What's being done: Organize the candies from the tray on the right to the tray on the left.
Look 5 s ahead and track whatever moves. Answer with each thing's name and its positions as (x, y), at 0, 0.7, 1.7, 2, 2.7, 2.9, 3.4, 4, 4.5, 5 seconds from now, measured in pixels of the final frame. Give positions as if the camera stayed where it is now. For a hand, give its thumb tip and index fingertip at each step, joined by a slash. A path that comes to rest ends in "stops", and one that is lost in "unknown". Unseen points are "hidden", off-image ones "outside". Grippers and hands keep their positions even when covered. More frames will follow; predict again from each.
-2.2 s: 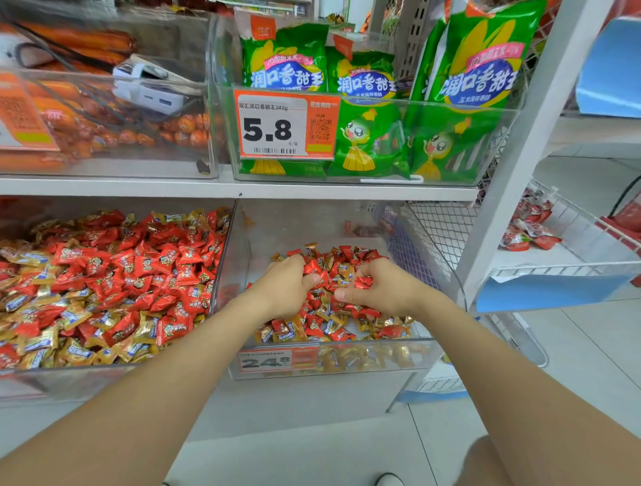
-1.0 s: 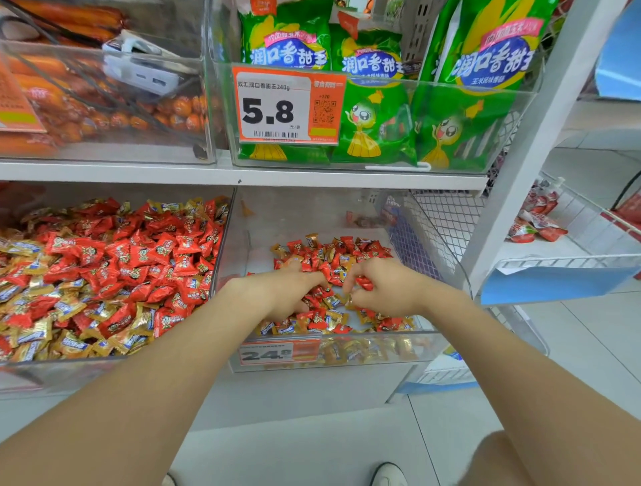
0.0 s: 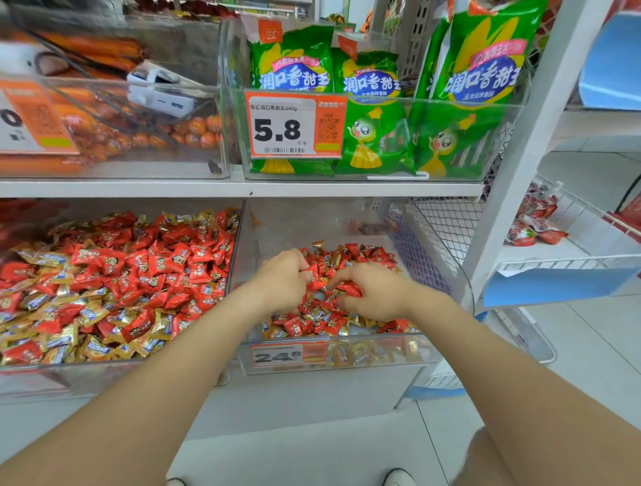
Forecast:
handful of red candies: (309, 275) hidden (235, 250) hidden hidden hidden hidden hidden hidden hidden
handful of red candies: (349, 290) (344, 294) (298, 251) (193, 239) hidden hidden hidden hidden hidden hidden
handful of red candies: hidden hidden hidden hidden hidden hidden hidden hidden (331, 275) (331, 293)
handful of red candies: hidden hidden hidden hidden hidden hidden (383, 316) hidden hidden (369, 268)
left hand: (308, 269)/(303, 282) (299, 316)/(299, 320) (223, 234)/(222, 242) (138, 232)/(137, 230) (227, 240)/(242, 240) (301, 286)/(308, 279) (329, 327)/(332, 318) (313, 265)/(314, 279) (312, 304)/(332, 289) (328, 298)/(328, 286)
right hand: (337, 301)/(328, 289) (344, 310)/(359, 303) (283, 258)/(284, 247) (194, 248)/(188, 225) (304, 258)/(287, 262) (387, 298)/(382, 307) (384, 326)/(373, 322) (370, 270)/(392, 294) (364, 290)/(382, 300) (362, 273)/(382, 289)

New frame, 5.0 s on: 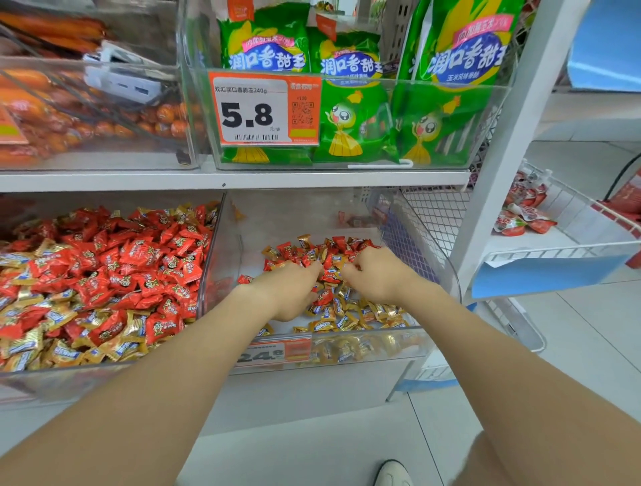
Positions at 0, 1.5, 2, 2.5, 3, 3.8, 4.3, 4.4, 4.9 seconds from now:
handful of red candies: (317, 288) hidden (325, 263) (307, 252) (278, 233) hidden hidden hidden hidden
handful of red candies: (355, 262) (362, 248) (359, 275) (365, 249) (331, 242) hidden hidden hidden hidden
left hand: (314, 293)/(314, 281) (300, 276)/(316, 263) (310, 256)/(307, 259) (324, 274)/(323, 262) (290, 223)/(274, 228) (132, 247)/(123, 210) (211, 252)/(229, 255) (270, 276)/(280, 270) (264, 306)/(266, 280)
right hand: (348, 267)/(368, 282) (348, 245)/(372, 271) (369, 285)/(364, 273) (354, 254)/(368, 270) (315, 239)/(305, 248) (127, 239)/(139, 231) (308, 253)/(284, 255) (326, 268)/(306, 271) (326, 281)/(315, 274)

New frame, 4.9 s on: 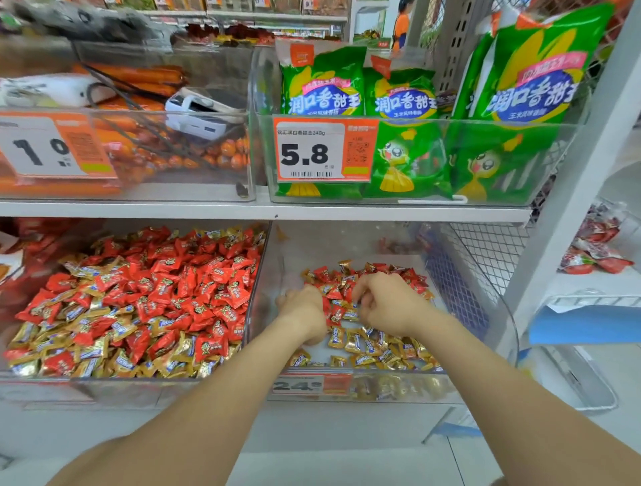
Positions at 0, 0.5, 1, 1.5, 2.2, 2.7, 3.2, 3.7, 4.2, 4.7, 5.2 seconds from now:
handful of red candies: hidden (332, 311) (333, 295) hidden hidden (352, 280) (359, 277) (357, 268) (355, 255) (187, 233) hidden
handful of red candies: hidden (345, 315) (389, 300) (394, 285) (405, 278) (399, 290) (406, 282) (401, 283) (388, 263) (244, 246) hidden
left hand: (303, 331)/(305, 304) (334, 322)/(332, 299) (309, 295)/(320, 303) (333, 311)/(328, 287) (327, 287)/(329, 290) (365, 283)/(355, 284) (368, 276)/(347, 283) (362, 293)/(352, 283) (370, 255)/(342, 263) (205, 230)/(172, 246) (173, 241)/(158, 243)
right hand: (366, 310)/(355, 302) (337, 332)/(328, 304) (386, 302)/(387, 297) (390, 276)/(394, 277) (415, 270)/(417, 286) (412, 313)/(410, 318) (414, 281)/(420, 283) (398, 289)/(405, 287) (369, 264)/(383, 290) (239, 248)/(246, 245) (190, 257)/(190, 229)

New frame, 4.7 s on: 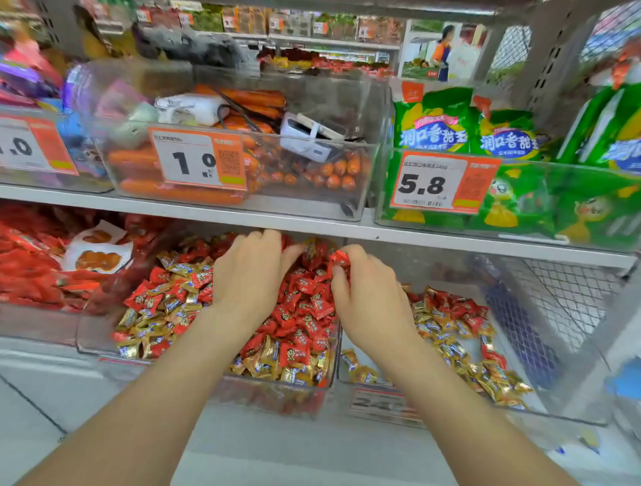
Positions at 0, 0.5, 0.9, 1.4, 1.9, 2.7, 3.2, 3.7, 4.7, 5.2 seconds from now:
handful of red candies: hidden hidden hidden hidden (402, 309) (412, 316) (408, 320) hidden hidden (424, 314)
handful of red candies: hidden hidden hidden hidden hidden (446, 312) (465, 317) (456, 330) (438, 318) (430, 312)
left hand: (302, 243)/(271, 255) (265, 249)/(246, 249) (327, 291)/(345, 260) (395, 331)/(390, 318) (399, 322)/(395, 297) (413, 317)/(409, 315) (404, 287)/(402, 300) (391, 329)/(394, 309) (415, 307)/(406, 293) (423, 328)/(424, 310)
right hand: (335, 263)/(338, 261) (281, 266)/(278, 240) (378, 293)/(360, 279) (516, 353)/(498, 344) (489, 326)/(489, 344) (463, 332)/(433, 302) (484, 316)/(458, 316) (451, 338)/(453, 327) (450, 303)/(451, 315) (431, 327)/(432, 316)

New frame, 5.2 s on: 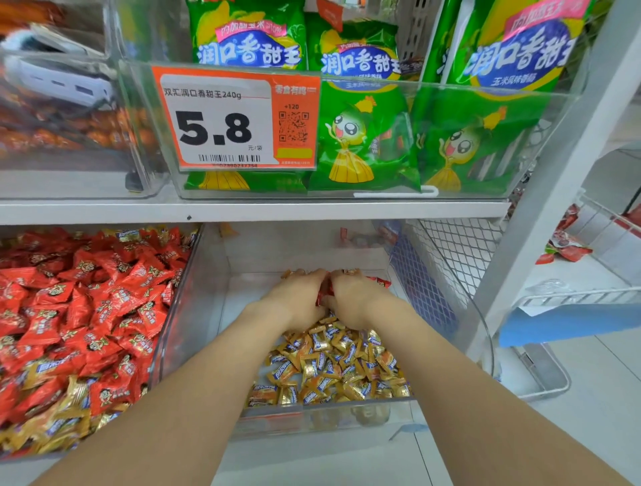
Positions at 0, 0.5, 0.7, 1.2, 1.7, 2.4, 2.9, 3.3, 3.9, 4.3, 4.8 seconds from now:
handful of red candies: (322, 291) (321, 317) (321, 316) (332, 308) (312, 269) hidden hidden hidden hidden hidden hidden
handful of red candies: (330, 287) (366, 297) (378, 290) (370, 288) (361, 286) hidden hidden hidden hidden hidden hidden
left hand: (321, 307)/(323, 286) (323, 328)/(313, 303) (321, 332)/(330, 285) (326, 318)/(320, 316) (323, 271)/(306, 293) (68, 268)/(59, 231) (52, 273)/(61, 224) (207, 330)/(219, 332) (313, 320)/(339, 273) (310, 304)/(325, 291) (184, 282)/(199, 280)
right hand: (331, 303)/(334, 290) (355, 304)/(352, 304) (357, 294)/(366, 304) (349, 328)/(370, 328) (338, 298)/(338, 297) (84, 255)/(101, 244) (63, 291)/(83, 249) (311, 290)/(303, 293) (365, 315)/(357, 282) (371, 295)/(362, 288) (264, 302)/(239, 290)

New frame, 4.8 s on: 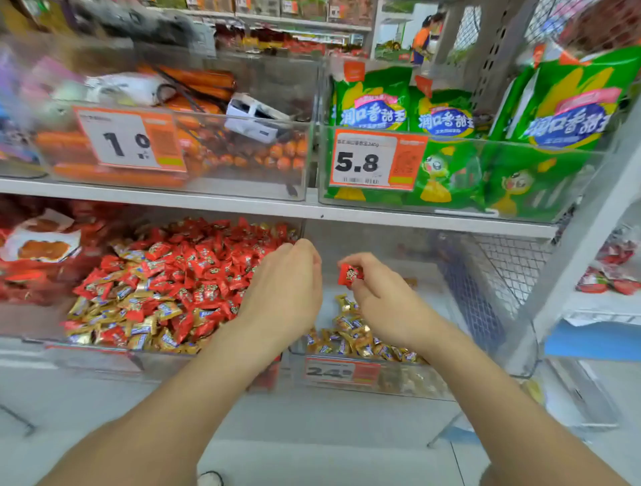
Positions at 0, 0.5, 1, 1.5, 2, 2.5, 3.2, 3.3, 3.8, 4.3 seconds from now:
handful of gold candies: hidden hidden hidden hidden hidden hidden hidden hidden (108, 297) (136, 279)
handful of gold candies: hidden hidden hidden hidden hidden hidden hidden hidden (128, 308) (202, 280)
left hand: (309, 261)/(316, 261) (232, 252)/(229, 228) (181, 257)/(190, 250) (135, 346)/(122, 308) (142, 325)/(141, 297) (95, 307)/(110, 302) (103, 342)/(108, 316) (102, 335)/(94, 323) (113, 301)/(99, 295) (143, 266)/(137, 266)
right hand: (358, 283)/(339, 273) (272, 262)/(267, 239) (236, 255)/(236, 243) (141, 334)/(152, 316) (174, 273)/(163, 274) (126, 326)/(119, 312) (189, 291)/(153, 291) (151, 322)/(128, 328) (123, 316)/(140, 322) (193, 270)/(179, 278)

